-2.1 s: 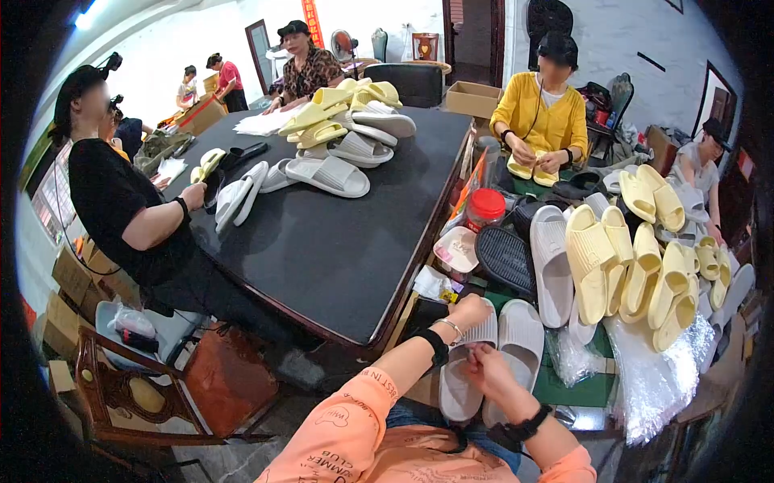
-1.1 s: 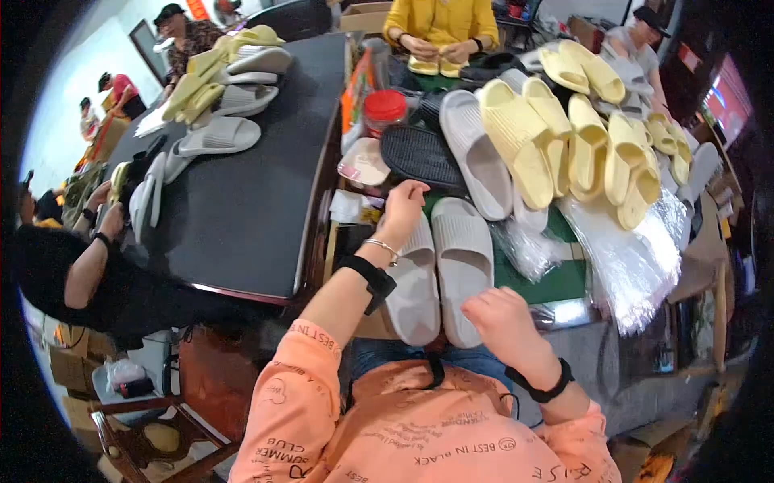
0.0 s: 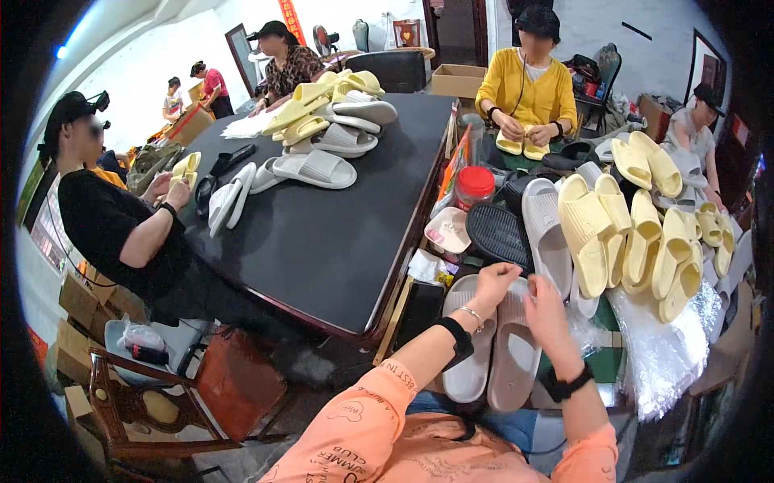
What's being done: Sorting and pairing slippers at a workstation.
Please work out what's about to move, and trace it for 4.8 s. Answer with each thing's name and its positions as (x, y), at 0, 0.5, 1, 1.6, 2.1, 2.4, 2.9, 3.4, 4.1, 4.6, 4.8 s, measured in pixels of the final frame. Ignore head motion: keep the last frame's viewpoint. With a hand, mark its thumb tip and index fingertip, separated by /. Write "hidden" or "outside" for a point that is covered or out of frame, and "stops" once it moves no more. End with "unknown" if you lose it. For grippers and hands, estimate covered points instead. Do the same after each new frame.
left hand: (518, 274)/(517, 275) (500, 255)/(499, 259) (507, 276)/(506, 279) (495, 267)/(499, 269) (494, 270)/(497, 270) (493, 269)/(495, 269) (496, 271)/(498, 271) (496, 273)/(496, 272) (496, 273)/(496, 273) (503, 272)/(505, 273) (503, 274)/(505, 274)
right hand: (524, 295)/(528, 289) (499, 281)/(501, 278) (514, 279)/(511, 280) (510, 274)/(508, 276) (507, 277)/(505, 281) (505, 279)/(503, 282) unknown

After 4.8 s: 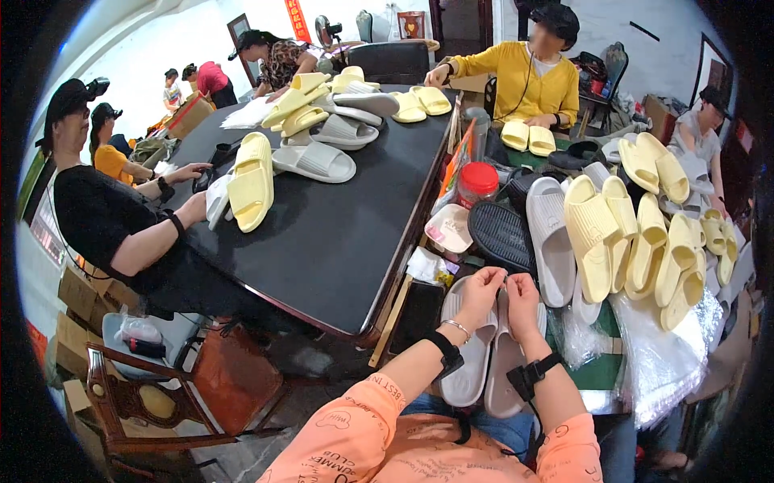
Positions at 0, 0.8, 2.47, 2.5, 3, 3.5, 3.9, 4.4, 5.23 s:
gray slipper: (467, 350) (467, 350) (467, 350) (467, 350) (469, 346) (489, 337) (654, 251) (696, 198) (675, 219)
gray slipper: (507, 356) (507, 356) (507, 356) (507, 356) (518, 344) (542, 333) (681, 265) (703, 217) (689, 270)
left hand: (502, 273)/(505, 273) (504, 273)/(506, 277) (507, 276)/(508, 279) (507, 276)/(508, 279) (499, 276)/(502, 278) (487, 268)/(484, 243) (490, 289)/(497, 274) (499, 378)/(506, 346) (504, 356)/(509, 336)
right hand: (510, 280)/(509, 283) (510, 279)/(509, 283) (511, 280)/(510, 283) (511, 280)/(510, 282) (491, 365)/(499, 347) (498, 364)/(507, 336) (617, 302)/(639, 272) (662, 227)/(675, 208) (673, 251)/(677, 238)

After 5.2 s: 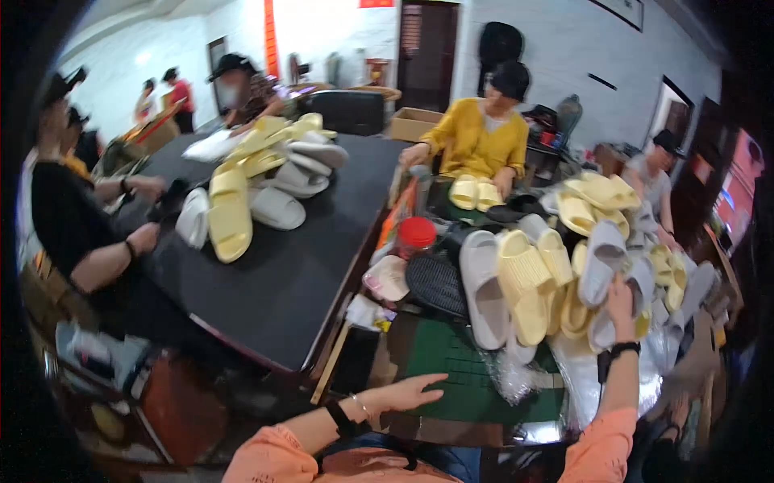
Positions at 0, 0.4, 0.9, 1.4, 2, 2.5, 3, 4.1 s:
yellow slipper: (230, 226) (230, 226) (225, 227) (234, 245) (478, 352) (483, 382) (422, 386) (419, 375)
yellow slipper: (227, 184) (227, 184) (223, 188) (230, 194) (557, 298) (576, 390) (498, 383) (461, 391)
left hand: (439, 396)/(444, 377) (313, 275)/(320, 267) (230, 246)/(232, 246) (242, 275)/(249, 266) (426, 375)/(440, 378) (441, 384)/(456, 391) (410, 336)/(413, 341) (446, 410)/(431, 376)
right hand: (611, 287)/(615, 274) (609, 304)/(614, 289) (558, 372)/(559, 358) (531, 380)/(530, 366) (526, 360)/(504, 338) (481, 415)/(503, 386) (518, 416)/(514, 408) (533, 389)/(536, 389)

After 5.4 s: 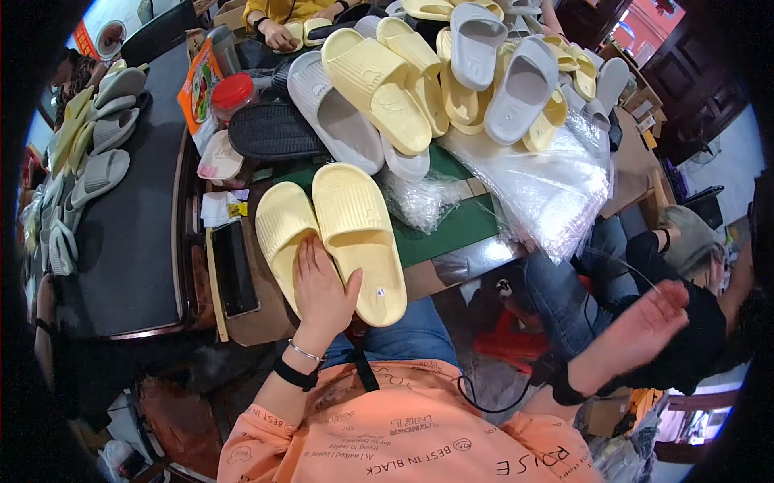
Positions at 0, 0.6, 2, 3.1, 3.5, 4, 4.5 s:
yellow slipper: (288, 242) (287, 277) stops
yellow slipper: (359, 242) (355, 238) (355, 238) (357, 240) (354, 261) stops
thin clear plastic tie: (635, 270) (365, 283) hidden hidden (313, 162) (294, 175) (314, 172)
left hand: (356, 273)/(317, 240) (361, 290)/(360, 291) (290, 190)/(292, 187) (330, 174)/(327, 179) (307, 162)/(313, 159) (278, 158)/(290, 153) (312, 175)/(316, 182)
right hand: (684, 315)/(678, 299) (364, 292)/(364, 273) (329, 306)/(323, 306) (330, 261)/(341, 245) (321, 170)/(328, 162) (300, 181)/(301, 179) (318, 174)/(319, 174)

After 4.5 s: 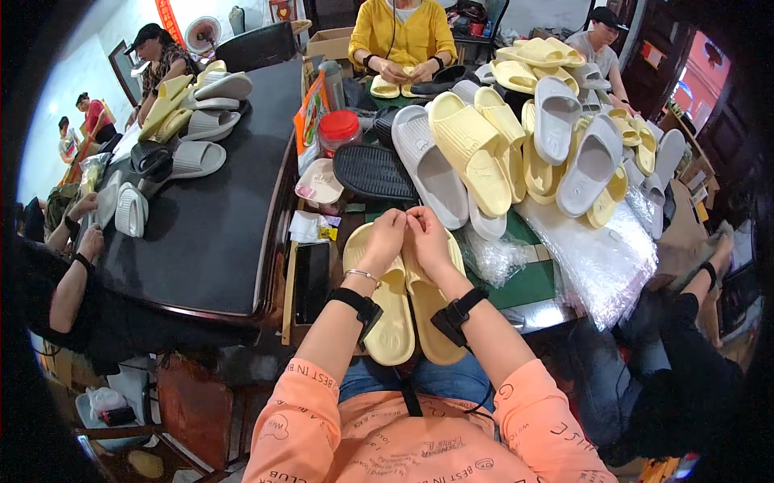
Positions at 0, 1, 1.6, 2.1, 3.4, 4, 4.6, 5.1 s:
yellow slipper: (385, 299) (385, 299) (385, 299) (385, 299) (385, 299) (394, 288) (587, 92) (577, 112)
yellow slipper: (435, 299) (435, 299) (435, 299) (435, 299) (435, 299) (451, 271) (611, 149) (611, 155)
left hand: (402, 216)/(404, 223) (393, 210)/(400, 213) (401, 211)/(403, 214) (404, 213)/(408, 217) (391, 212)/(400, 216) (373, 174)/(382, 168) (259, 190)/(267, 187) (174, 190)/(178, 193)
right hand: (409, 216)/(409, 217) (404, 218)/(404, 222) (408, 218)/(407, 222) (410, 219)/(408, 224) (421, 246)/(422, 240) (408, 314)/(412, 281) (607, 102)/(613, 91) (600, 120)/(600, 104)

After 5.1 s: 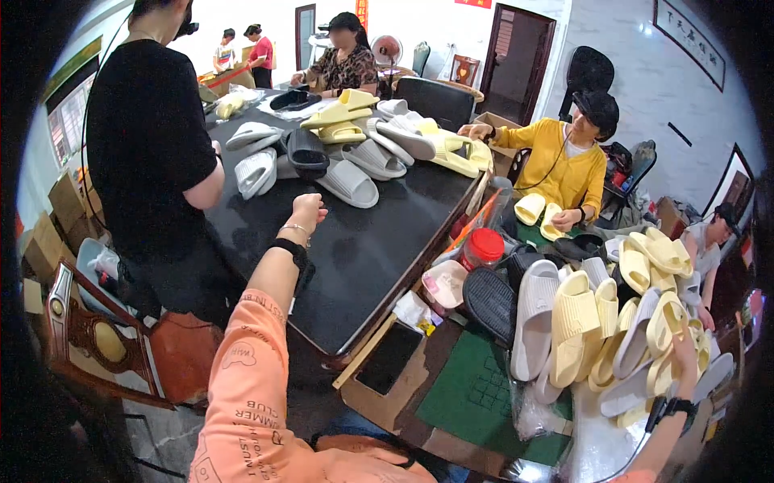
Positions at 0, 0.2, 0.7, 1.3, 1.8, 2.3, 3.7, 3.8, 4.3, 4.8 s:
yellow slipper: (664, 321) (673, 342) (658, 344) stops
yellow slipper: (668, 368) (665, 390) (667, 384) (682, 370) stops
black slipper: (307, 158) (322, 152) (303, 146) (307, 147) (302, 155) (365, 243) (432, 382) (432, 382) (432, 366) hidden
black slipper: (301, 138) (319, 133) (316, 134) (315, 128) (317, 133) (432, 188) (493, 401) (492, 403) (503, 397) hidden
left hand: (319, 193)/(319, 196) (327, 164)/(327, 172) (296, 151)/(301, 160) (311, 154)/(311, 160) (299, 162)/(302, 165) (332, 284)/(342, 283) (456, 324)/(459, 319) (446, 353)/(450, 344) (456, 407)/(450, 372) unknown
right hand: (676, 336)/(684, 320) (683, 365)/(697, 348) (654, 376)/(667, 361) (678, 374)/(686, 356) (653, 393)/(663, 376) (480, 365)/(495, 324) (489, 415)/(512, 403) (485, 418)/(504, 404) (500, 423)/(516, 413) (548, 437)/(553, 435)

